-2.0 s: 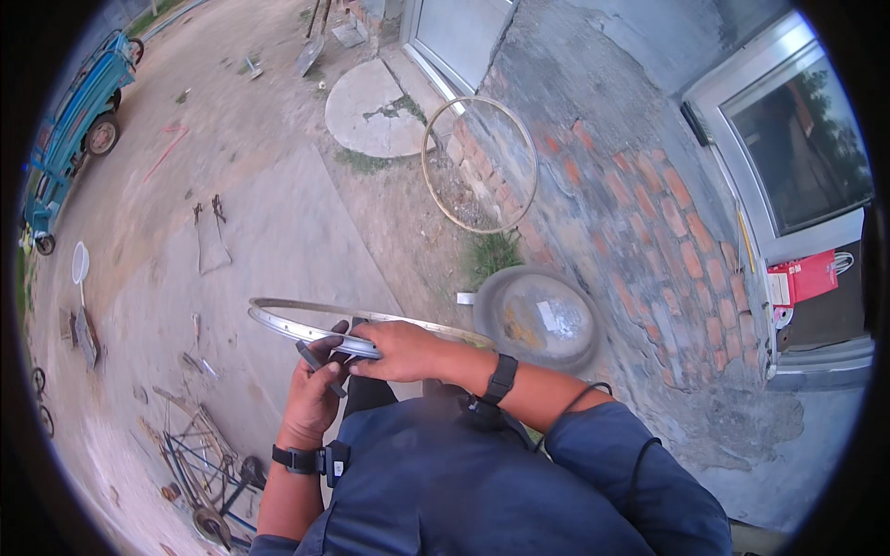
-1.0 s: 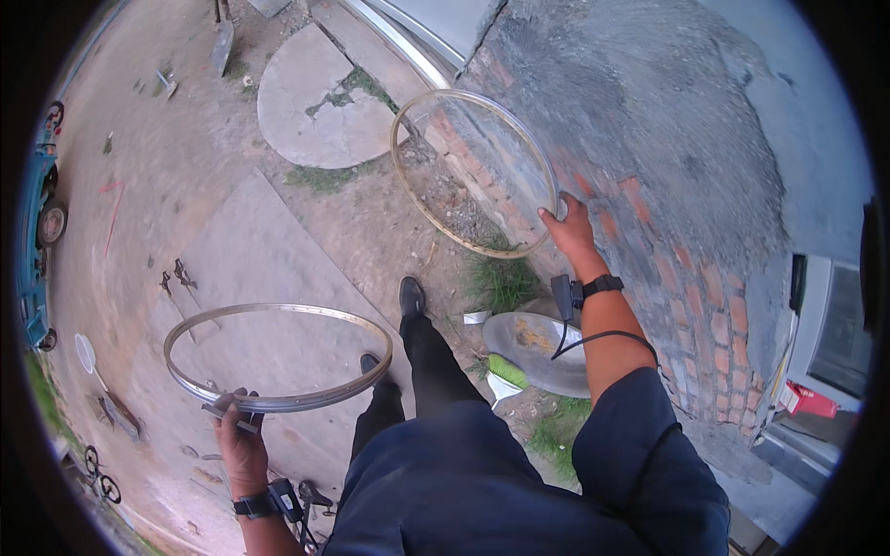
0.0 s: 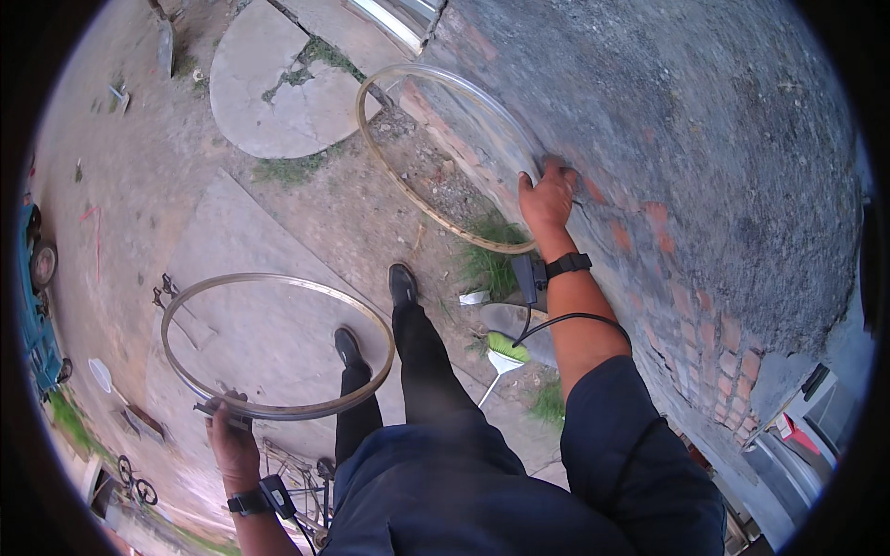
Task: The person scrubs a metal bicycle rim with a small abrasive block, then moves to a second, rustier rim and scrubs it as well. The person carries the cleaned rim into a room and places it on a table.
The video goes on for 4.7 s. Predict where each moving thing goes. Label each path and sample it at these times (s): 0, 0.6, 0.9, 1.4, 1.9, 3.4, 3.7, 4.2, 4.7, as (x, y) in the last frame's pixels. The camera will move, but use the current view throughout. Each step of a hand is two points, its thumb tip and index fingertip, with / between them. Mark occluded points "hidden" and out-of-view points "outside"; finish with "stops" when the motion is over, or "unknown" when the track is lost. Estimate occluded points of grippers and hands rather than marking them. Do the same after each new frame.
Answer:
shiny silver bicycle rim: (278, 346) (265, 312) (296, 300) (403, 288) (461, 233) (490, 222) (490, 222) (490, 222) hidden
rusty bicycle rim: (452, 158) (465, 227) (523, 331) (511, 438) (468, 449) (455, 478) (479, 523) outside outside
small gray abrasive block: (221, 414) (193, 343) (224, 309) (346, 249) (430, 157) (451, 305) (481, 417) (523, 519) outside
left hand: (220, 408)/(219, 395) (199, 339)/(205, 326) (230, 300)/(239, 291) (361, 249)/(366, 235) (445, 156)/(446, 159) (446, 333)/(455, 302) (473, 434)/(485, 409) (522, 529)/(535, 513) outside
right hand: (521, 177)/(544, 163) (497, 296)/(517, 289) (539, 414)/(553, 415) (523, 508)/(521, 514) (479, 521)/(476, 526) outside outside outside outside

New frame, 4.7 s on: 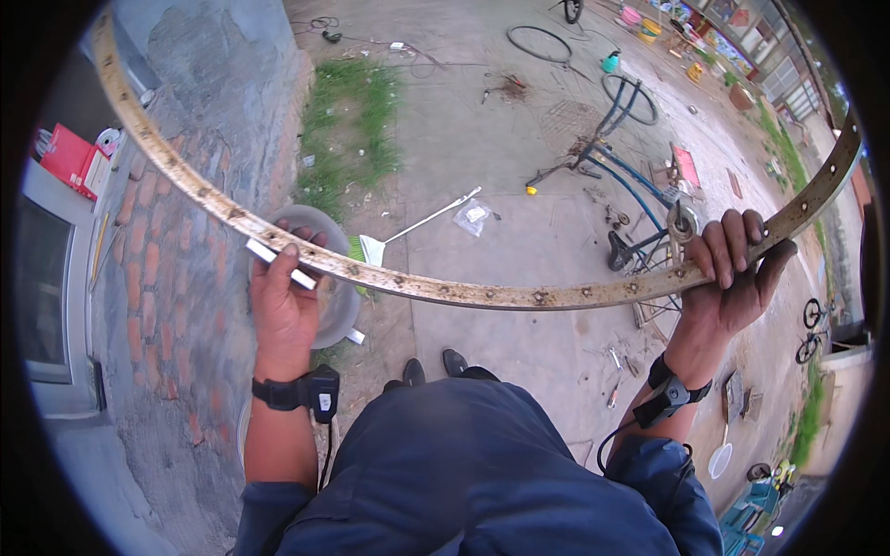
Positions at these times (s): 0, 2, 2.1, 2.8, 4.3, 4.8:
rusty bicycle rim: (480, 295) (654, 307) (651, 313) (642, 303) (648, 285) (647, 290)
small gray abrasive block: (281, 264) (620, 299) (614, 305) (624, 293) (629, 286) (622, 295)
small metal pliers: (680, 225) (756, 259) (755, 262) (753, 254) (751, 237) (751, 244)
left hand: (290, 251)/(283, 223) (597, 311)/(624, 286) (592, 315)/(623, 289) (594, 305)/(634, 274) (595, 291)/(635, 262) (586, 298)/(632, 271)
right hand: (794, 246)/(758, 240) (764, 268)/(729, 295) (763, 273)/(727, 300) (762, 264)/(728, 295) (754, 242)/(719, 275) (753, 248)/(717, 278)

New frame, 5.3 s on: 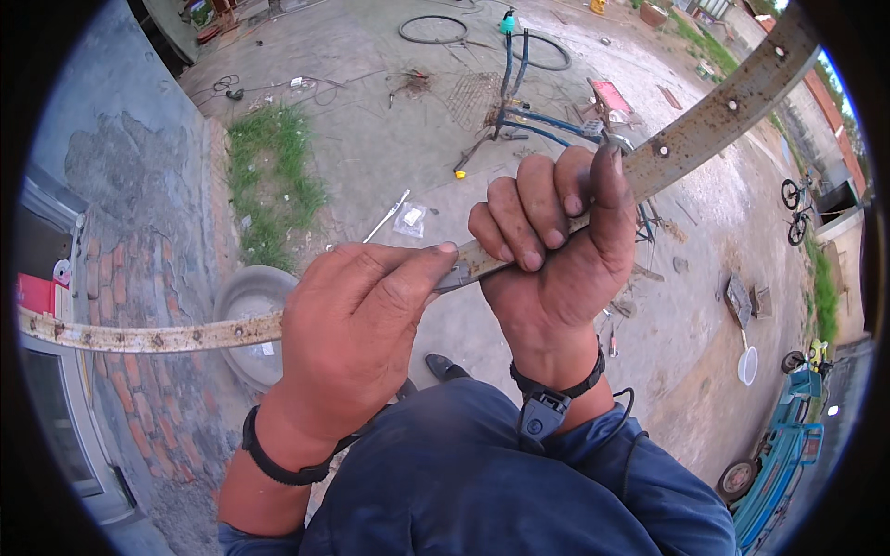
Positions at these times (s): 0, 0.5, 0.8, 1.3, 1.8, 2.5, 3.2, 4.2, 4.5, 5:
rusty bicycle rim: (467, 263) (460, 263) (458, 264) (427, 284) (386, 287) (393, 287) (396, 286) (384, 289) (383, 286) (381, 280)
small gray abrasive block: (448, 279) (439, 276) (441, 274) (333, 304) (332, 297) (362, 290) (372, 287) (356, 292) (351, 290) (341, 284)
small metal pliers: (616, 143) (612, 144) (609, 144) (612, 154) (585, 144) (582, 143) (576, 140) (569, 137) (568, 132) (567, 125)
left hand: (410, 294)/(437, 249) (403, 296)/(425, 251) (398, 292)/(426, 250) (315, 322)/(325, 286) (332, 313)/(341, 274) (349, 307)/(361, 265) (352, 302)/(362, 259) (335, 308)/(348, 268) (335, 306)/(348, 266) (334, 298)/(346, 258)

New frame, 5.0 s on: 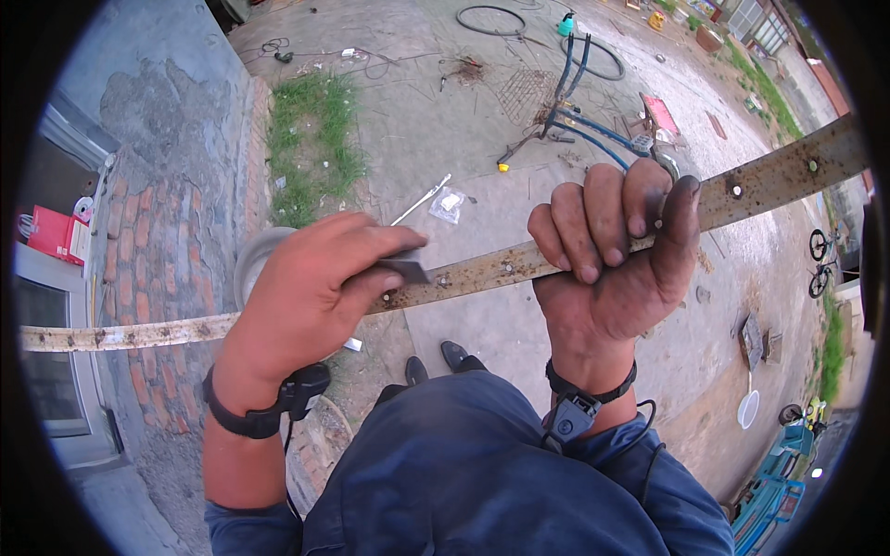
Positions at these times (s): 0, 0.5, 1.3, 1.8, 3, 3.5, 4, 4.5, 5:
rusty bicycle rim: (459, 278) (471, 272) (463, 287) (461, 285) (426, 273) (424, 277) (426, 275) (420, 272) (413, 270)
small gray abrasive block: (403, 271) (423, 272) (425, 292) (418, 285) (310, 289) (401, 268) (367, 277) (372, 258) (373, 269)
small metal pliers: (665, 163) (672, 159) (665, 187) (666, 188) (660, 175) (655, 176) (657, 179) (651, 174) (646, 169)
left hand: (393, 285)/(414, 246) (398, 290)/(418, 256) (405, 303)/(424, 274) (406, 297)/(423, 266) (307, 300)/(304, 274) (385, 288)/(389, 250) (358, 296)/(365, 259) (354, 271)/(368, 244) (355, 281)/(369, 255)
right hand: (703, 182)/(640, 234) (701, 174)/(644, 229) (684, 194)/(632, 243) (685, 195)/(631, 246) (713, 199)/(657, 245) (697, 220)/(643, 242) (690, 210)/(631, 248) unknown

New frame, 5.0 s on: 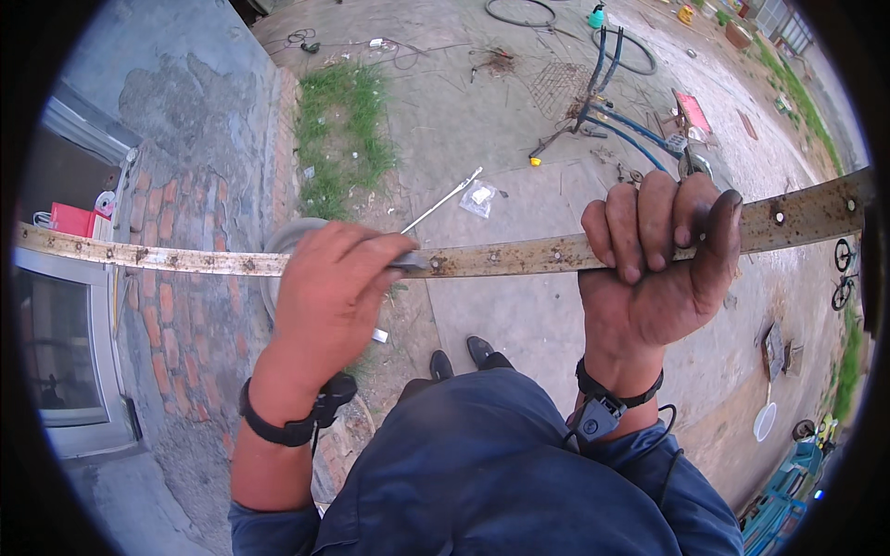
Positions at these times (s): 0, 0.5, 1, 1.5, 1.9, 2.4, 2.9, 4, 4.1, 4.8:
rusty bicycle rim: (452, 261) (451, 267) (451, 272) (451, 276) (450, 279) (453, 283) (454, 284) (441, 264) (442, 265) (462, 256)
small gray abrasive block: (407, 260) (405, 257) (413, 266) (414, 270) (420, 272) (414, 281) (398, 279) (409, 275) (388, 276) (443, 270)
small metal pliers: (695, 164) (695, 168) (695, 171) (695, 173) (695, 175) (699, 179) (702, 178) (684, 163) (686, 161) (681, 150)
left hand: (388, 272)/(404, 245) (379, 266)/(392, 242) (390, 278)/(405, 252) (388, 280)/(400, 258) (403, 282)/(412, 254) (404, 288)/(412, 260) (394, 288)/(404, 260) (389, 286)/(397, 266) (377, 287)/(384, 265) (407, 281)/(417, 260)

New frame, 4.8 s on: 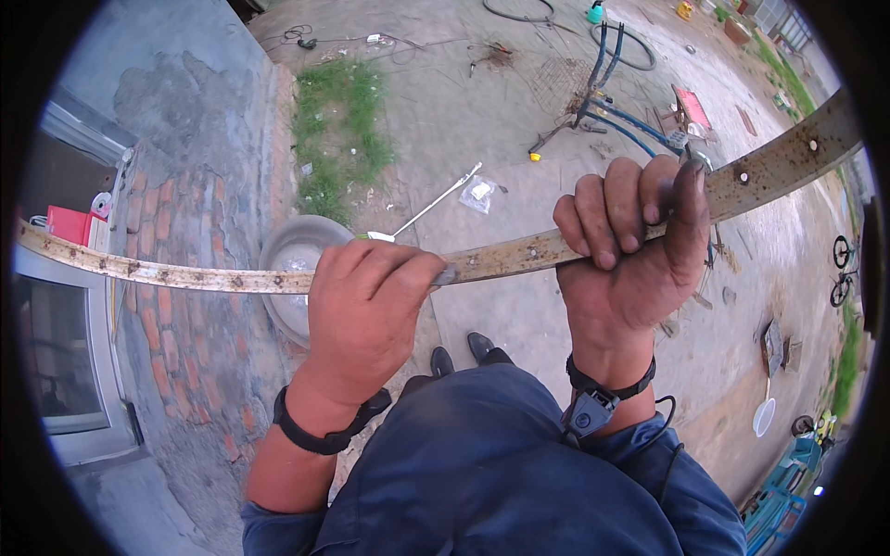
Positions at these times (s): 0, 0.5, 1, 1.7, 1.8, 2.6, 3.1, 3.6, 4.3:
rusty bicycle rim: (464, 264) (457, 277) (444, 282) (448, 282) (447, 288) (458, 267) (452, 256) (417, 262) (528, 230)
small gray abrasive block: (444, 275) (416, 282) (395, 289) (425, 283) (395, 289) (406, 268) (309, 333) (318, 293) (397, 312)
small metal pliers: (697, 157) (700, 170) (702, 180) (706, 171) (705, 180) (707, 152) (716, 163) (708, 151) (720, 142)
left hand: (406, 286)/(417, 266) (393, 292)/(407, 270) (387, 297)/(399, 274) (398, 297)/(410, 273) (394, 300)/(403, 277) (398, 293)/(399, 258) (299, 320)/(295, 303) (284, 263)/(285, 229) (411, 281)/(400, 241)
right hand: (710, 167)/(659, 220) (715, 181)/(665, 233) (713, 189)/(659, 242) (715, 187)/(658, 240) (712, 193)/(656, 245) (709, 162)/(662, 216) (757, 179)/(716, 221) (774, 177)/(736, 220) (721, 145)/(685, 203)

